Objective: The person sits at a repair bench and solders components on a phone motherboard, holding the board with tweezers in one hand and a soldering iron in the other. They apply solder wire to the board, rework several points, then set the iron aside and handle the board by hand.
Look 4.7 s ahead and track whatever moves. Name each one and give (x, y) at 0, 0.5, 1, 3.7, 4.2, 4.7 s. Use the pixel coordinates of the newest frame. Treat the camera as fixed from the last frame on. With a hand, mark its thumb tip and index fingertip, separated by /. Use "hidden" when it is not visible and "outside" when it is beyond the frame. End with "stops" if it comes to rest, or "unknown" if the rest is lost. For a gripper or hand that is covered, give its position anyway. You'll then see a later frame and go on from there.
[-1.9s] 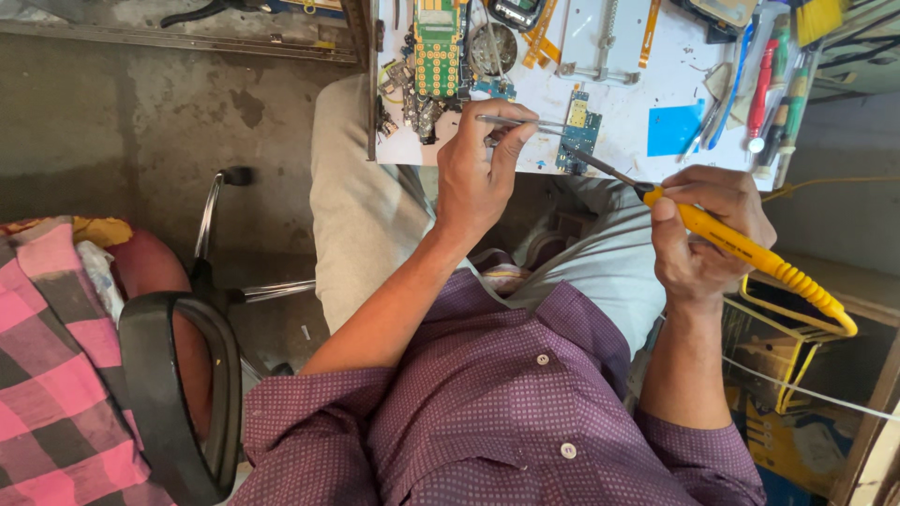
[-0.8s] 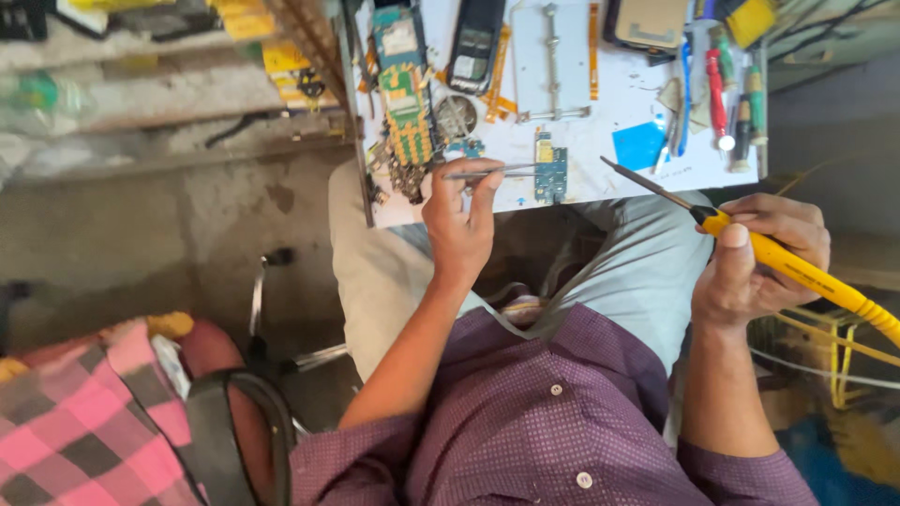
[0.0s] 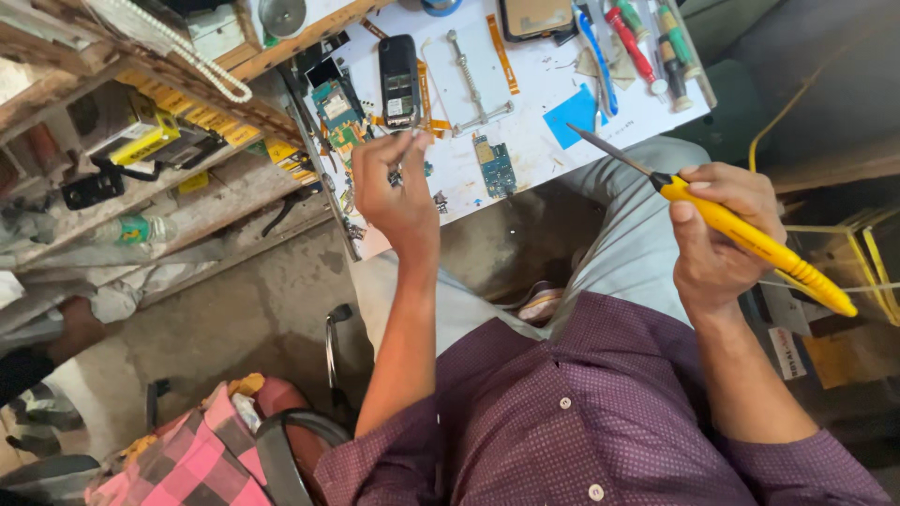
yellow soldering iron: (717, 216) (717, 240) (713, 243) hidden hidden hidden
metal tweezers: (419, 134) (414, 107) (429, 89) stops
left hand: (420, 140)/(408, 143) (419, 99)/(407, 103) (426, 104)/(405, 98) (570, 214)/(561, 216) (563, 211)/(560, 221) (566, 206)/(563, 217)
right hand: (673, 196)/(697, 189) (673, 232)/(703, 215) (696, 246)/(702, 227) unknown

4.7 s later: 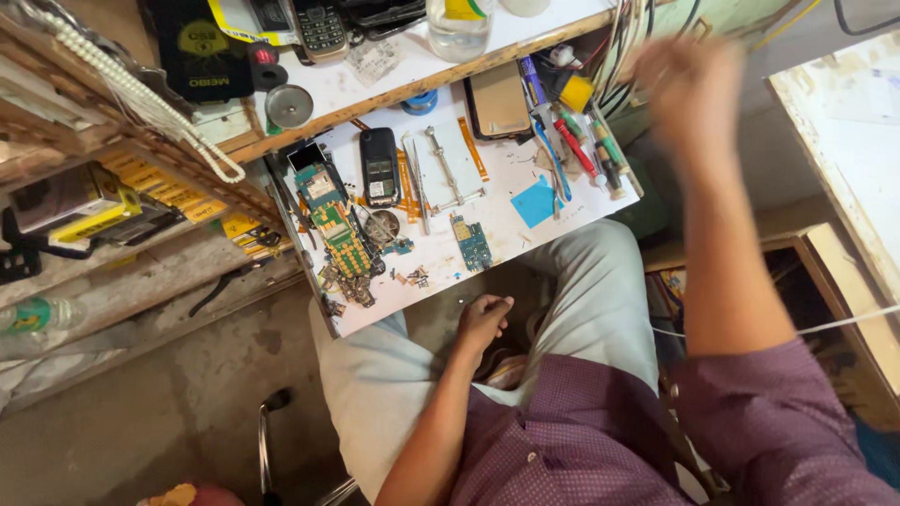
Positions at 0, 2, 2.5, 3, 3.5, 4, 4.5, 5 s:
small grey cloth: (550, 160) hidden hidden (616, 106) (568, 232) (555, 242) (535, 249) (495, 254)
left hand: (525, 282)/(521, 291) (532, 279)/(526, 288) (534, 307)/(521, 308) (479, 236)/(441, 217) (481, 258)/(448, 222) (478, 254)/(433, 213) (463, 281)/(436, 247) (461, 278)/(442, 257)

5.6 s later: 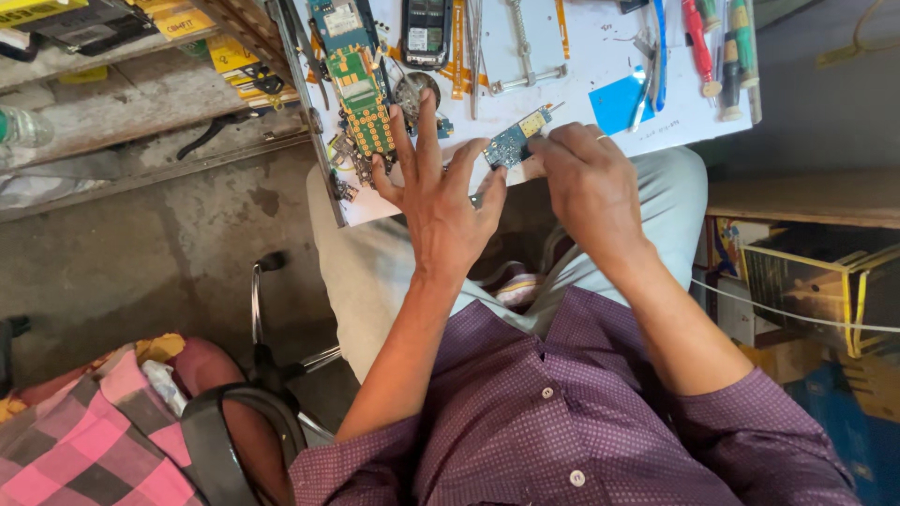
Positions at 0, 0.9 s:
small grey cloth: (536, 164) (572, 141)
left hand: (501, 175)/(483, 145) (520, 165)/(493, 119)
right hand: (546, 162)/(528, 149) (582, 135)/(583, 119)

